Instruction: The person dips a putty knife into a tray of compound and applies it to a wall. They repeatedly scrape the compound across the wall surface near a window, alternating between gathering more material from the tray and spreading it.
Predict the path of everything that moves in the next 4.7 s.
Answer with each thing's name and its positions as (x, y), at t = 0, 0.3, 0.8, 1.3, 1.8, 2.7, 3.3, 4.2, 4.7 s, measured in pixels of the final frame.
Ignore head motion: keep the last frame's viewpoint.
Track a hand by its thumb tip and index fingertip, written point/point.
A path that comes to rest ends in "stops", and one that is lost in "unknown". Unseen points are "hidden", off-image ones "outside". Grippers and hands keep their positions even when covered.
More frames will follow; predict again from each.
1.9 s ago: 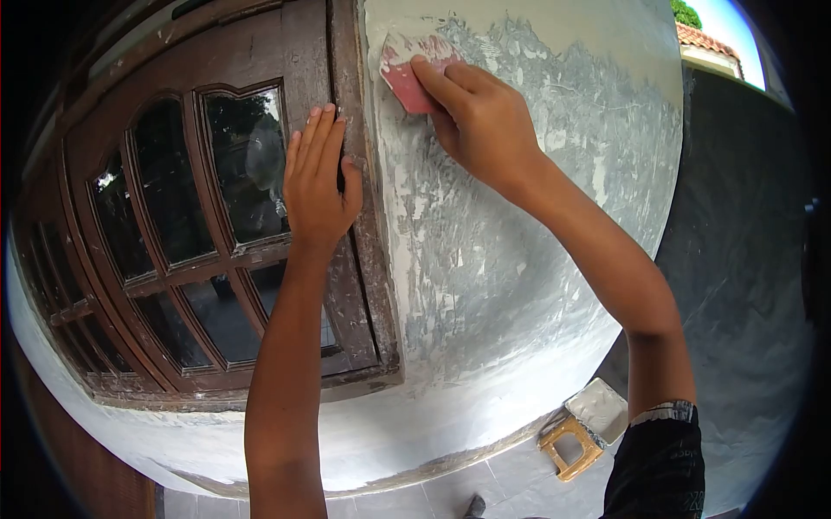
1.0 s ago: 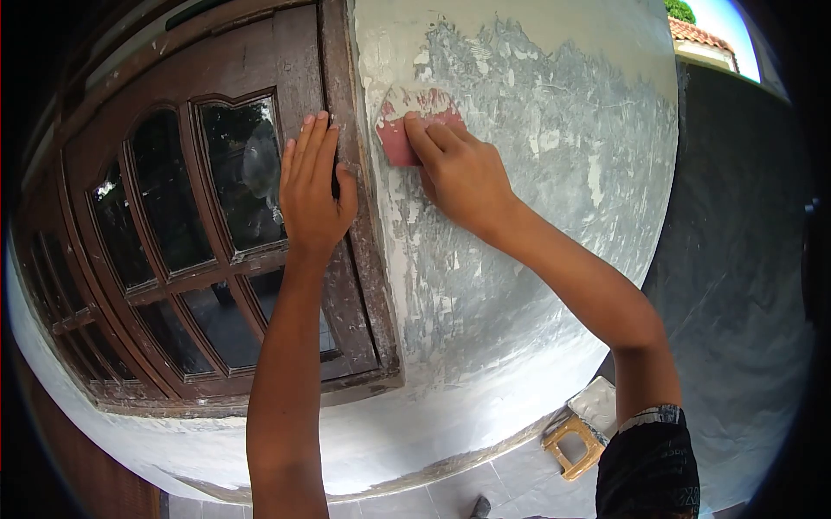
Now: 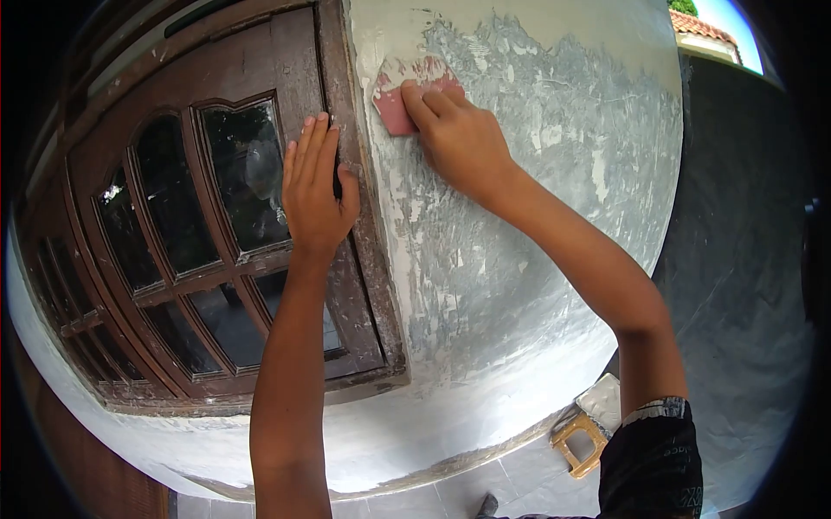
pink plastic putty scraper: (413, 95) (423, 25) (404, 99) (405, 90) (405, 82) (390, 134) (403, 57) (413, 66) (410, 55)
right hand: (427, 131)/(405, 99) (443, 55)/(430, 29) (427, 131)/(407, 96) (431, 123)/(410, 88) (429, 114)/(408, 78) (419, 168)/(383, 125) (425, 85)/(409, 47) (434, 98)/(416, 56) (429, 90)/(420, 54)

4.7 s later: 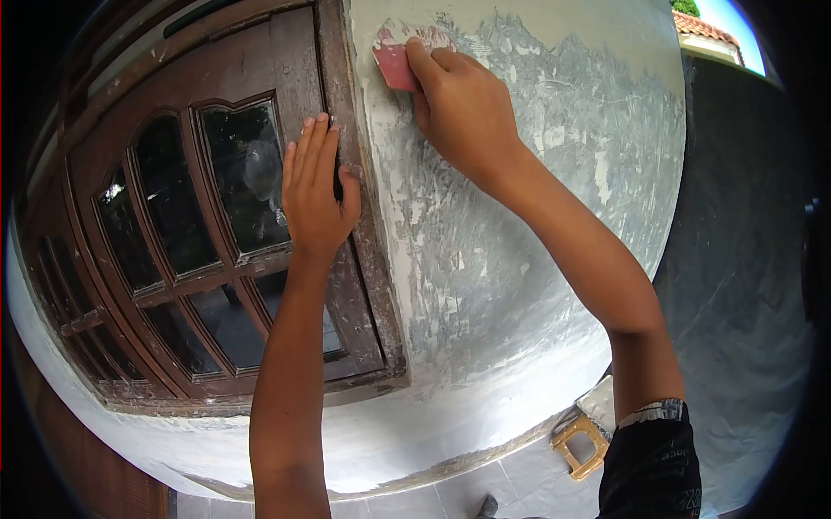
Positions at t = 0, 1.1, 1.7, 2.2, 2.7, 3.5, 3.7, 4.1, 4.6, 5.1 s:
pink plastic putty scraper: (410, 54) (409, 94) (394, 127) (389, 101) (374, 82) (390, 136) (411, 45) (431, 31) (427, 39) (406, 63)
right hand: (430, 91)/(421, 54) (422, 134)/(409, 96) (415, 164)/(393, 117) (408, 133)/(393, 88) (399, 118)/(385, 79) (415, 169)/(385, 123) (427, 74)/(405, 33) (448, 61)/(438, 23) (440, 74)/(427, 38) (419, 93)/(403, 54)

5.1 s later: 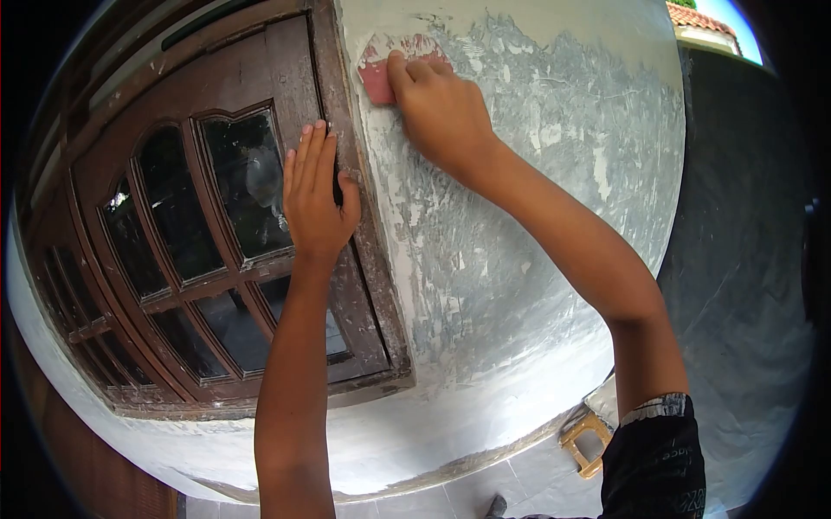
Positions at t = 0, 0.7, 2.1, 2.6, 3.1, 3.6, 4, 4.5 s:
pink plastic putty scraper: (399, 67) (427, 288) (654, 397) (623, 407) (609, 412) stops
left hand: (337, 174)/(330, 133) (331, 201)/(331, 164) (639, 385)/(637, 375) (617, 406)/(613, 402) (604, 415)/(600, 411) (598, 422)/(595, 417) unknown
right hand: (413, 97)/(395, 60) (453, 310)/(428, 276) (656, 400)/(655, 401) (627, 409)/(626, 407) (613, 415)/(613, 411) stops

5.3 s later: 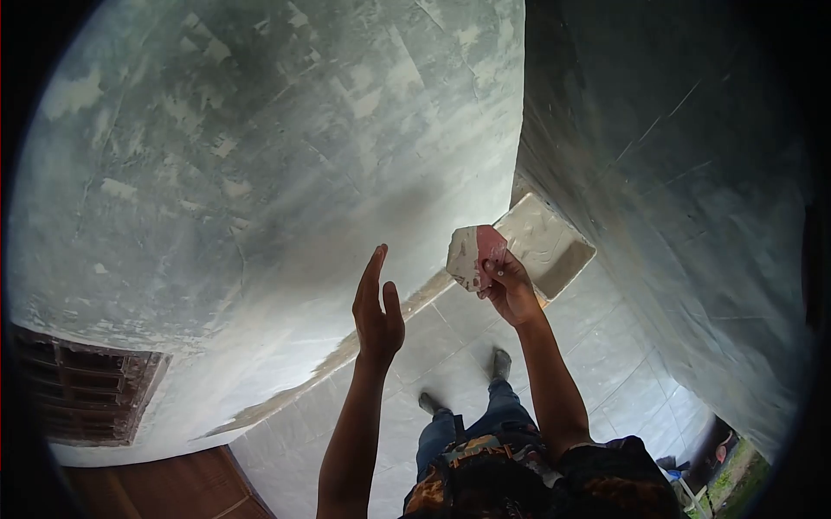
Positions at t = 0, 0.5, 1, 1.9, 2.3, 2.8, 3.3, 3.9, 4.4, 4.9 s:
pink plastic putty scraper: (476, 257) (187, 353) (92, 360) hidden hidden hidden hidden hidden hidden hidden
left hand: (388, 280)/(380, 247) (131, 409)/(113, 365) (78, 409)/(59, 376) unknown
right hand: (487, 263)/(479, 248) (198, 362)/(185, 349) (101, 369)/(96, 364) unknown

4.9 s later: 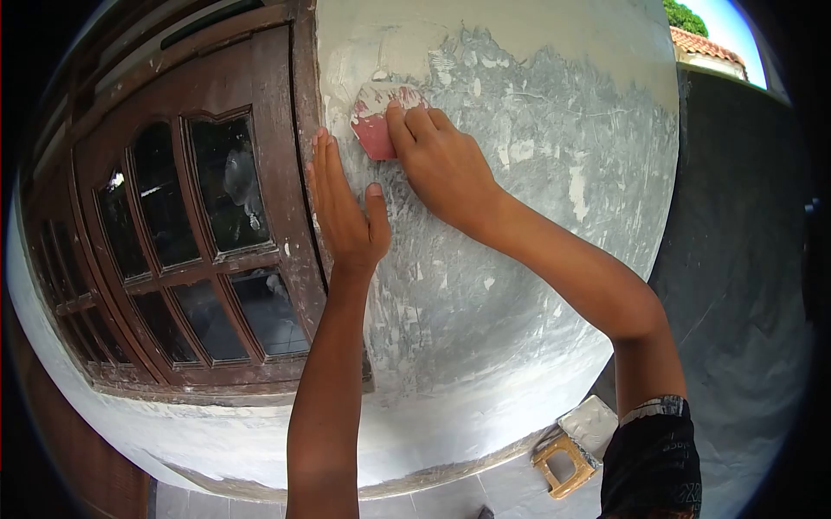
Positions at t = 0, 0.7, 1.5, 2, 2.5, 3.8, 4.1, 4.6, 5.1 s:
pink plastic putty scraper: (388, 119) (402, 64) (429, 35) (438, 52) (426, 79) (406, 79) (399, 76) (421, 44) (424, 57)
left hand: (369, 180)/(330, 136) (394, 188)/(328, 137) (404, 192)/(328, 135) stops
right hand: (417, 145)/(398, 103) (424, 87)/(412, 49) (452, 63)/(438, 27) (457, 77)/(446, 43) (448, 104)/(433, 69) (426, 107)/(412, 74) (427, 101)/(415, 66) (440, 74)/(432, 44) (444, 83)/(434, 44)

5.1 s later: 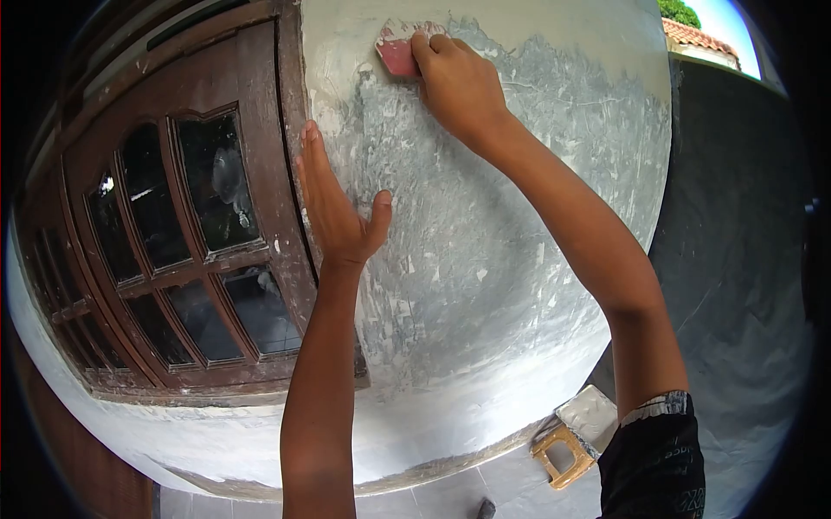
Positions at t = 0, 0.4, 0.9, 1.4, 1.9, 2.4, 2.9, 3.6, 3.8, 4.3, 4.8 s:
pink plastic putty scraper: (410, 48) (406, 45) (403, 58) (393, 84) (421, 39) (414, 30) (407, 29) (379, 137) (400, 50) (417, 45) (423, 37)
right hand: (431, 73)/(421, 35) (427, 70)/(416, 37) (424, 80)/(411, 47) (417, 108)/(402, 72) (439, 60)/(427, 32) (438, 59)/(430, 28) (432, 58)/(423, 26) (406, 155)/(387, 123) (428, 78)/(407, 39) (438, 81)/(428, 47) (445, 64)/(433, 28)

